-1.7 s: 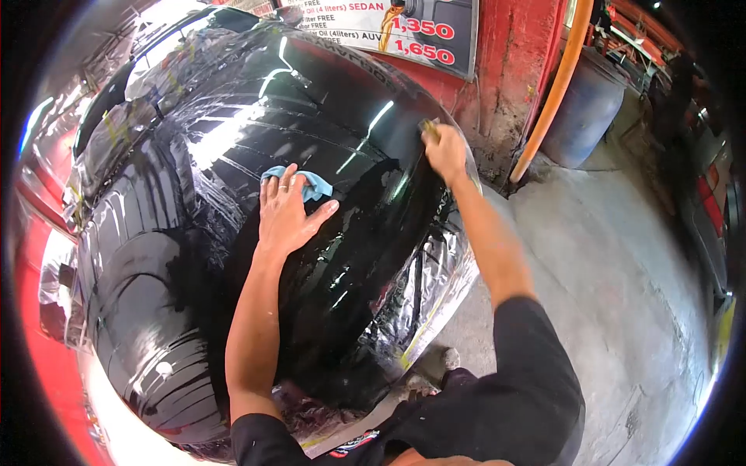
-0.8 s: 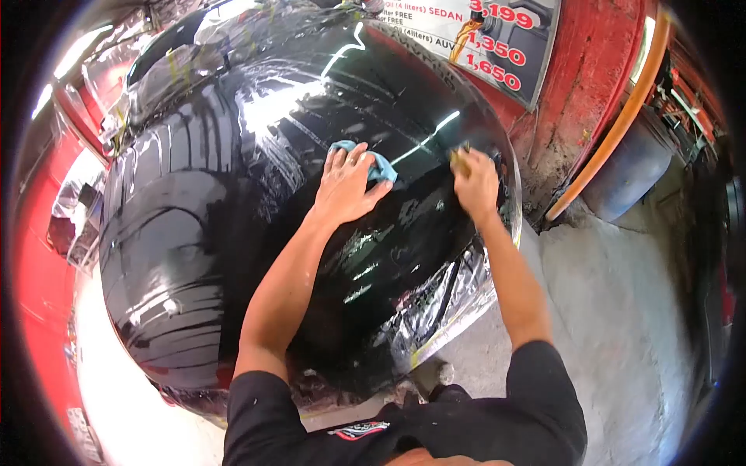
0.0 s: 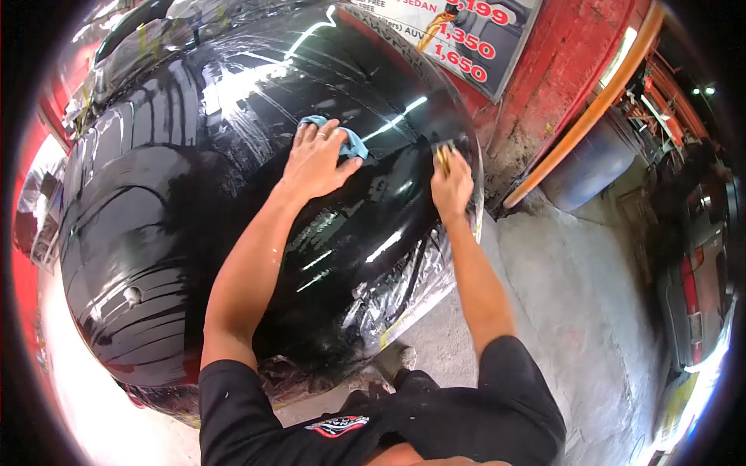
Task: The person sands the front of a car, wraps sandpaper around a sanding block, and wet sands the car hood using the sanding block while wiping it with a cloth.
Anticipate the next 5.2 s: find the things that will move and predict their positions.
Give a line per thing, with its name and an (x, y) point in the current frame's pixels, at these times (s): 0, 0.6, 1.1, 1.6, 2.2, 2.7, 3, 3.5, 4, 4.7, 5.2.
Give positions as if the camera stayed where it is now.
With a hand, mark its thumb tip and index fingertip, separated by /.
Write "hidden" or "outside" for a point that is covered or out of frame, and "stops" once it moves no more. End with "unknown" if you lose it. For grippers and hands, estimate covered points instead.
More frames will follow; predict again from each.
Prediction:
yellow sanding block wrapped in sandpaper: (443, 156) (454, 170) (463, 180) (469, 162) (461, 131) (435, 127) (450, 115) (428, 173) (469, 165) (466, 174) (464, 158)
right hand: (435, 169)/(442, 157) (447, 176)/(460, 166) (458, 183)/(463, 180) (461, 169)/(464, 170) (452, 140)/(455, 134) (436, 131)/(437, 122) (444, 125)/(446, 116) (438, 171)/(441, 157) (456, 174)/(463, 170) (454, 182)/(459, 185) (452, 167)/(462, 159)

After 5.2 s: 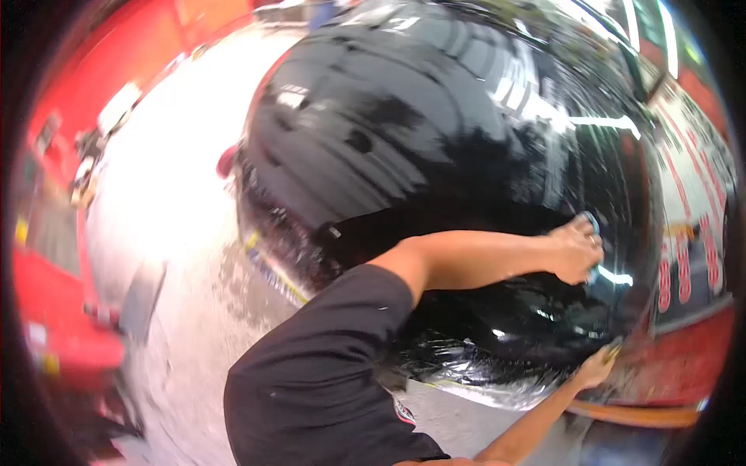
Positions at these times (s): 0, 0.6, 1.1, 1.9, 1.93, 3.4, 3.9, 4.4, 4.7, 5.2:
light blue cloth: (592, 247) (593, 243) (592, 244) (589, 250) (589, 248) (585, 249) (586, 248) (584, 249) (590, 258) (581, 258)
yellow sanding block wrapped in sandpaper: (611, 352) (599, 351) (618, 352) (617, 352) (614, 354) (612, 362) (554, 346) (525, 315) (602, 330) (532, 380)
left hand: (586, 279)/(590, 257) (583, 280)/(593, 256) (581, 286)/(593, 255) (587, 286)/(594, 256) (587, 286)/(594, 257) (587, 281)/(596, 255) (587, 283)/(594, 257) (598, 256)/(592, 239) (604, 279)/(607, 254) (524, 400)/(537, 349)
right hand: (600, 348)/(608, 350) (596, 343)/(606, 344) (609, 348)/(615, 354) (609, 348)/(611, 352) (605, 350)/(605, 355) (603, 360)/(603, 363) (558, 352)/(570, 350) (532, 333)/(540, 323) (594, 327)/(602, 322) (545, 362)/(521, 366)

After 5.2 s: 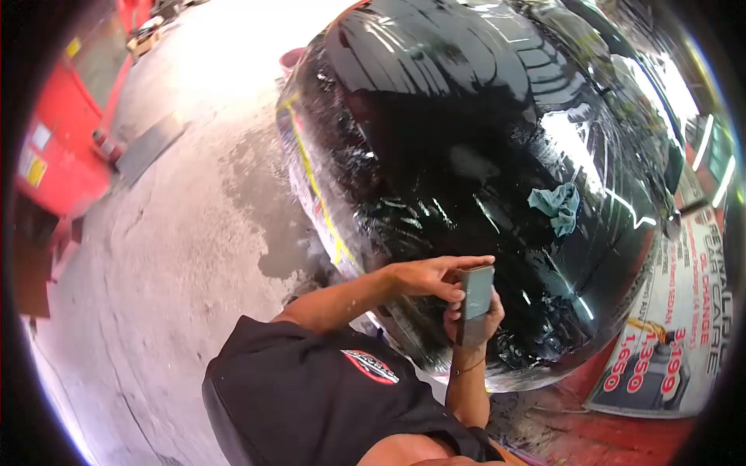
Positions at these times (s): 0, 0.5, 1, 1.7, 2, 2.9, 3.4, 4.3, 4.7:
yellow sanding block wrapped in sandpaper: (477, 292) (378, 281) (418, 174) (450, 229) (425, 195) (405, 175) (446, 247) (502, 244) (518, 232)
left hand: (464, 298)/(491, 261) (380, 290)/(389, 257) (433, 190)/(424, 172) (466, 246)/(460, 230) (443, 213)/(432, 201) (425, 190)/(410, 180) (451, 245)/(442, 227) (506, 258)/(506, 242) (516, 242)/(513, 230)
right hand: (494, 286)/(470, 273) (451, 314)/(451, 302) (562, 222)/(575, 197) (570, 235)/(572, 212) (572, 236)/(573, 213) (570, 235)/(572, 211) (568, 235)/(570, 211) (567, 232)/(571, 210) (572, 234)/(576, 213)

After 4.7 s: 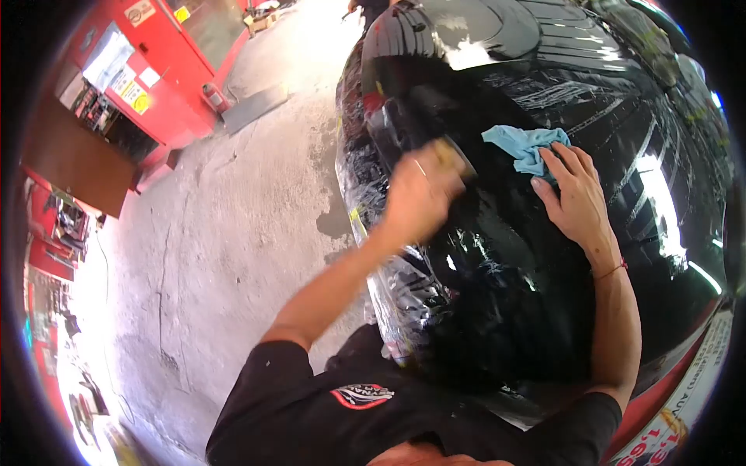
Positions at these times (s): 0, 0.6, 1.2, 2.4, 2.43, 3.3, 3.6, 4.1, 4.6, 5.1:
light blue cloth: (528, 149) (533, 149) (535, 149) (527, 148) (527, 147) (524, 148) (523, 148) (523, 147) (540, 152) (582, 153)
yellow sanding block wrapped in sandpaper: (452, 160) (407, 94) (416, 183) (366, 133) (362, 124) (406, 171) (383, 97) (441, 136) (510, 241) (481, 140)
left hand: (448, 170)/(445, 156) (423, 110)/(416, 102) (424, 171)/(415, 155) (379, 144)/(370, 135) (376, 136)/(368, 129) (409, 175)/(403, 155) (401, 114)/(393, 106) (441, 155)/(438, 137) (488, 199)/(491, 184) (483, 157)/(477, 145)

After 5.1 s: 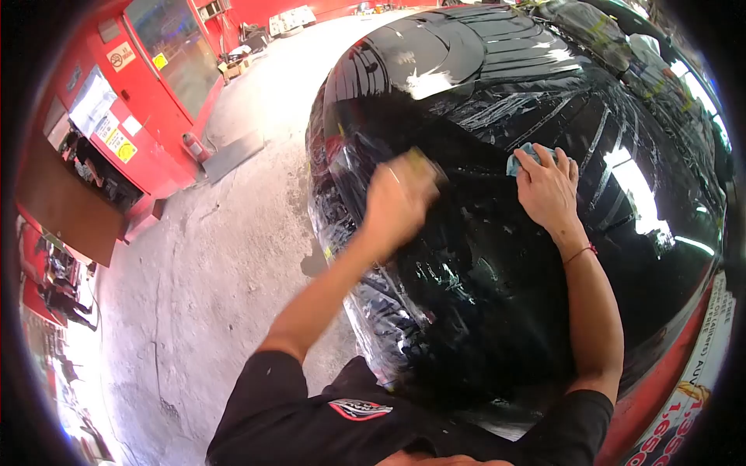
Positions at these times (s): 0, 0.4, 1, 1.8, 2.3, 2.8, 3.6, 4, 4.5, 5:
yellow sanding block wrapped in sandpaper: (424, 168) (442, 183) (392, 118) (360, 121) (405, 147) (476, 231) (440, 181) (430, 193) (452, 222) (383, 178)
left hand: (428, 183)/(422, 173) (433, 186)/(430, 174) (402, 134)/(398, 124) (372, 133)/(366, 130) (411, 161)/(406, 148) (448, 183)/(442, 170) (444, 186)/(443, 170) (429, 195)/(431, 176) (444, 221)/(442, 202) (387, 195)/(383, 177)
right hand: (529, 163)/(529, 144) (523, 169)/(527, 152) (525, 171)/(530, 156) (523, 172)/(527, 154) (524, 171)/(527, 154) (523, 172)/(527, 155) (523, 170)/(527, 153) (523, 169)/(527, 152) (527, 179)/(531, 159) (517, 170)/(521, 150)

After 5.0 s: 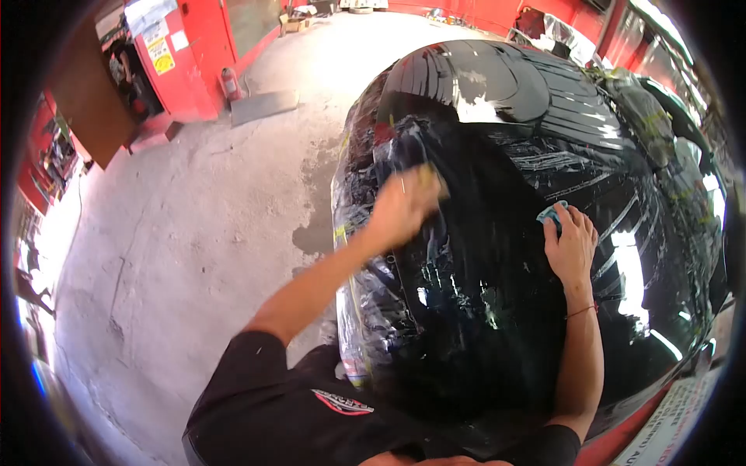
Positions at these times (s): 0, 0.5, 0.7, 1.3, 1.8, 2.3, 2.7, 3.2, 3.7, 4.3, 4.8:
yellow sanding block wrapped in sandpaper: (432, 181) (421, 133) (460, 208) (445, 138) (410, 121) (388, 162) (381, 151) (386, 184) (405, 224) (424, 220) (458, 256)
left hand: (431, 198)/(433, 180) (433, 163)/(432, 150) (455, 210)/(456, 195) (454, 163)/(452, 156) (420, 137)/(414, 132) (396, 177)/(392, 161) (389, 172)/(385, 162) (395, 204)/(395, 188) (408, 236)/(408, 216) (431, 247)/(436, 225) (454, 277)/(460, 261)

